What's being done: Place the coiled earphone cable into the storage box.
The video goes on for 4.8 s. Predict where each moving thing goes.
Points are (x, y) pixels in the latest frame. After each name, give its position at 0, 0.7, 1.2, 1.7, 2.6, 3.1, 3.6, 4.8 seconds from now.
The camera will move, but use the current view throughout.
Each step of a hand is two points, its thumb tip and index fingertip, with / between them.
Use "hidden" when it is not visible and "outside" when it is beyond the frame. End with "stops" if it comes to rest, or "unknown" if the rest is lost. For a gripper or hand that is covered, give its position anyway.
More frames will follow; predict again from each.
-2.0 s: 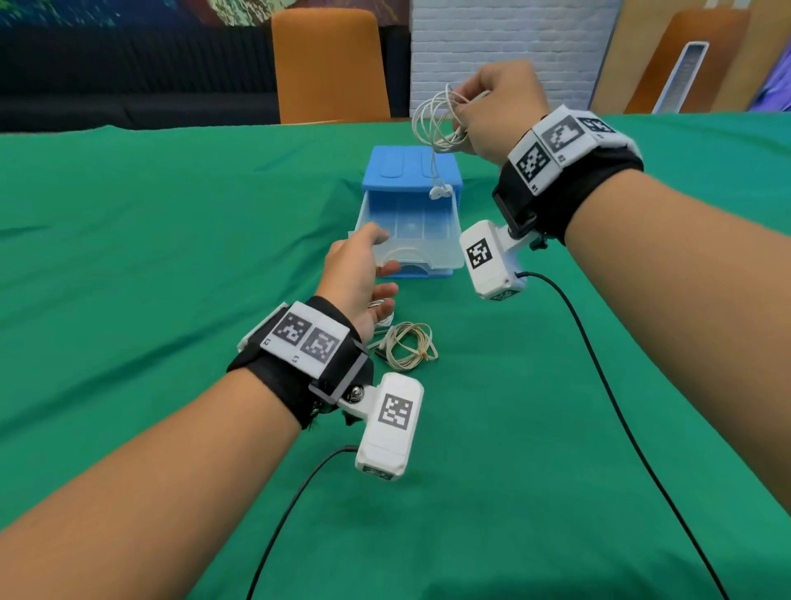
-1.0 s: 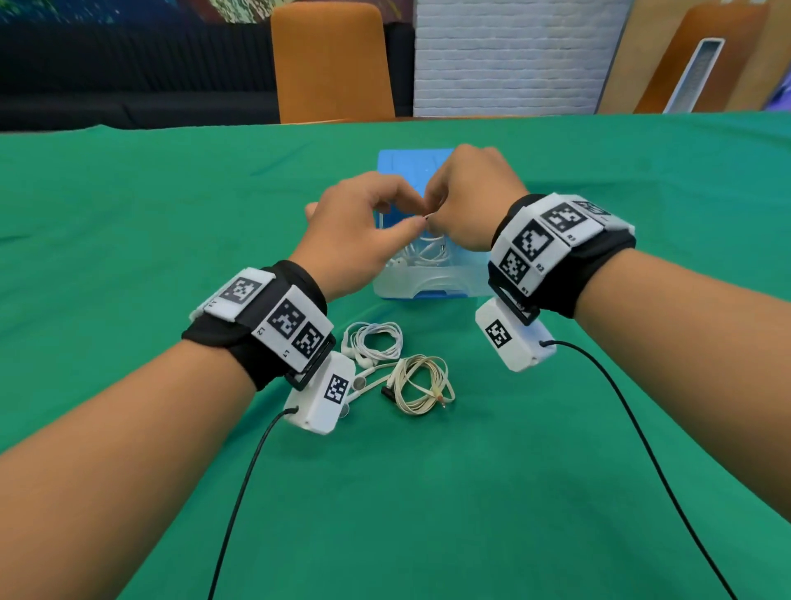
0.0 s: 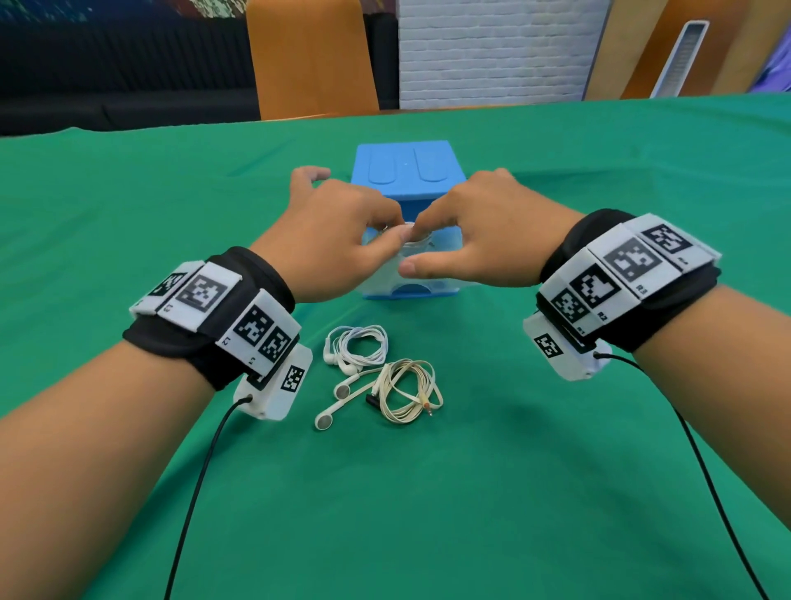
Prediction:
white coiled earphones: (414, 239) (413, 210) (424, 204) hidden hidden hidden hidden hidden
white coiled earphones: (356, 348) (356, 348) (356, 348) (356, 348) (356, 348) (356, 348) (377, 310) (430, 182)
clear plastic drawer: (410, 260) (414, 228) (412, 216) (411, 212) (394, 217) stops
left hand: (406, 220)/(397, 241) (397, 235)/(391, 223) (396, 225)/(397, 179) (389, 215)/(396, 177) (380, 223)/(386, 172) (371, 214)/(379, 170) (366, 191)/(378, 174) (380, 238)/(396, 251)
right hand: (393, 260)/(405, 240) (417, 208)/(425, 217) (430, 216)/(432, 170) (437, 204)/(436, 170) (411, 220)/(409, 224) (363, 331)/(366, 324) (375, 277)/(382, 277) (437, 148)/(438, 155)

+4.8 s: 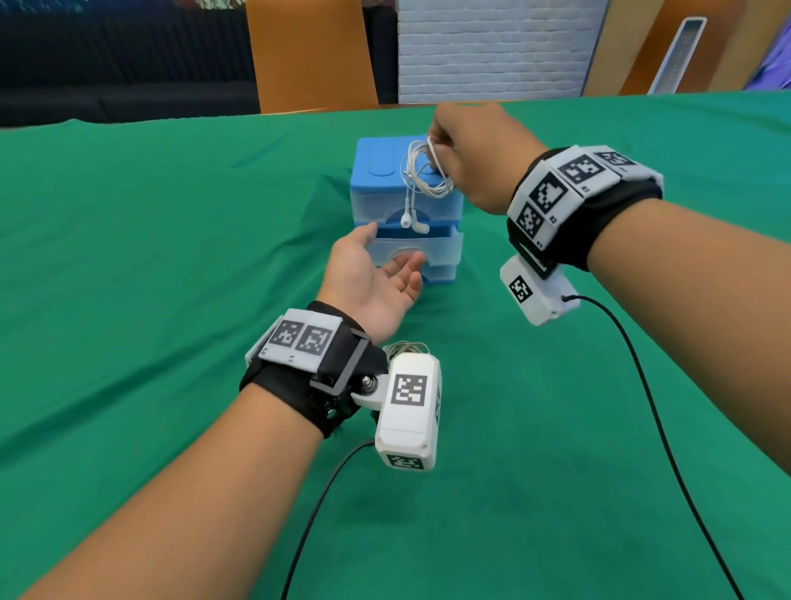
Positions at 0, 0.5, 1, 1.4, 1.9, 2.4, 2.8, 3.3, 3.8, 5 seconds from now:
white coiled earphones: (426, 174) (423, 174) (395, 194) (400, 263) (415, 266) (396, 260) (397, 241) hidden hidden hidden
beige coiled earphones: (408, 349) (408, 349) (408, 349) (408, 349) (408, 349) (408, 349) (408, 349) (408, 349) (408, 349) (403, 375)
clear plastic drawer: (414, 249) (408, 288) (406, 283) (406, 283) (406, 283) (394, 274) (399, 255) (403, 243) stops
left hand: (379, 228)/(394, 241) (370, 273)/(385, 285) (318, 193)/(302, 190) (388, 234)/(390, 230) (399, 252)/(386, 277) (365, 204)/(385, 186) (376, 197)/(383, 174) (373, 214)/(387, 183) (374, 216)/(386, 184) (371, 222)/(389, 181)
right hand: (434, 142)/(435, 149) (436, 139)/(438, 145) (406, 163)/(412, 179) (409, 242)/(415, 244) (425, 238)/(409, 248) (411, 287)/(412, 264) (409, 239)/(420, 206) (421, 254)/(428, 160) (420, 242)/(424, 166) (399, 345)/(396, 345)

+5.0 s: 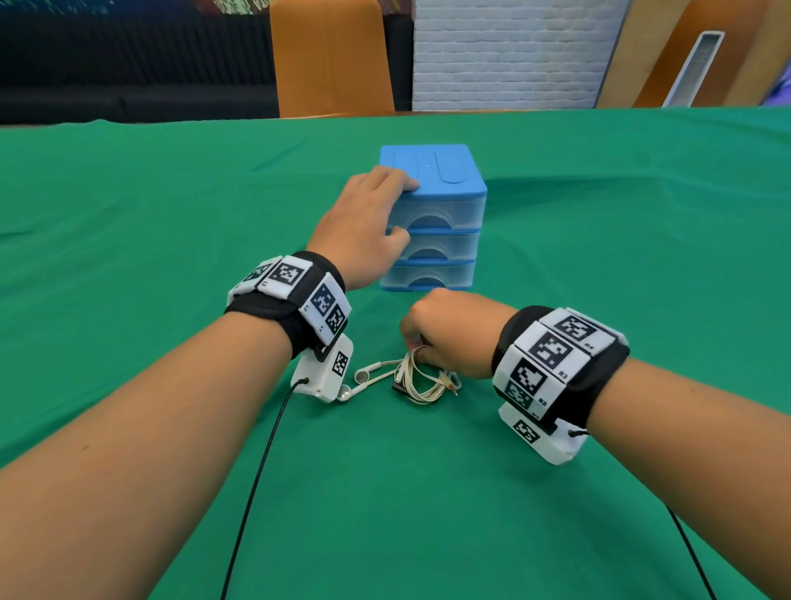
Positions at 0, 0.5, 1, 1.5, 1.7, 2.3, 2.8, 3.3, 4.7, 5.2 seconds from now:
beige coiled earphones: (424, 377) (463, 226) (448, 194) (448, 193) (452, 195) (436, 219) (424, 294) (428, 300) hidden hidden
clear plastic drawer: (429, 276) (429, 276) (436, 272) (433, 294) (433, 309) (427, 313) (427, 313) (427, 313) (425, 276) (427, 275)
left hand: (395, 227)/(414, 189) (376, 221)/(372, 202) (394, 238)/(413, 259) (391, 270)/(422, 287) (382, 292)/(422, 309) (385, 189)/(393, 176) (393, 201)/(402, 182) (394, 205)/(403, 182) (401, 214)/(407, 180) (401, 208)/(411, 177)
right hand: (419, 348)/(417, 348) (475, 201)/(466, 200) (464, 165)/(460, 170) (467, 162)/(464, 165) (465, 167)/(463, 173) (445, 189)/(443, 196) (446, 269)/(447, 265) (431, 269)/(437, 268) (454, 267)/(437, 182) (457, 237)/(454, 173)

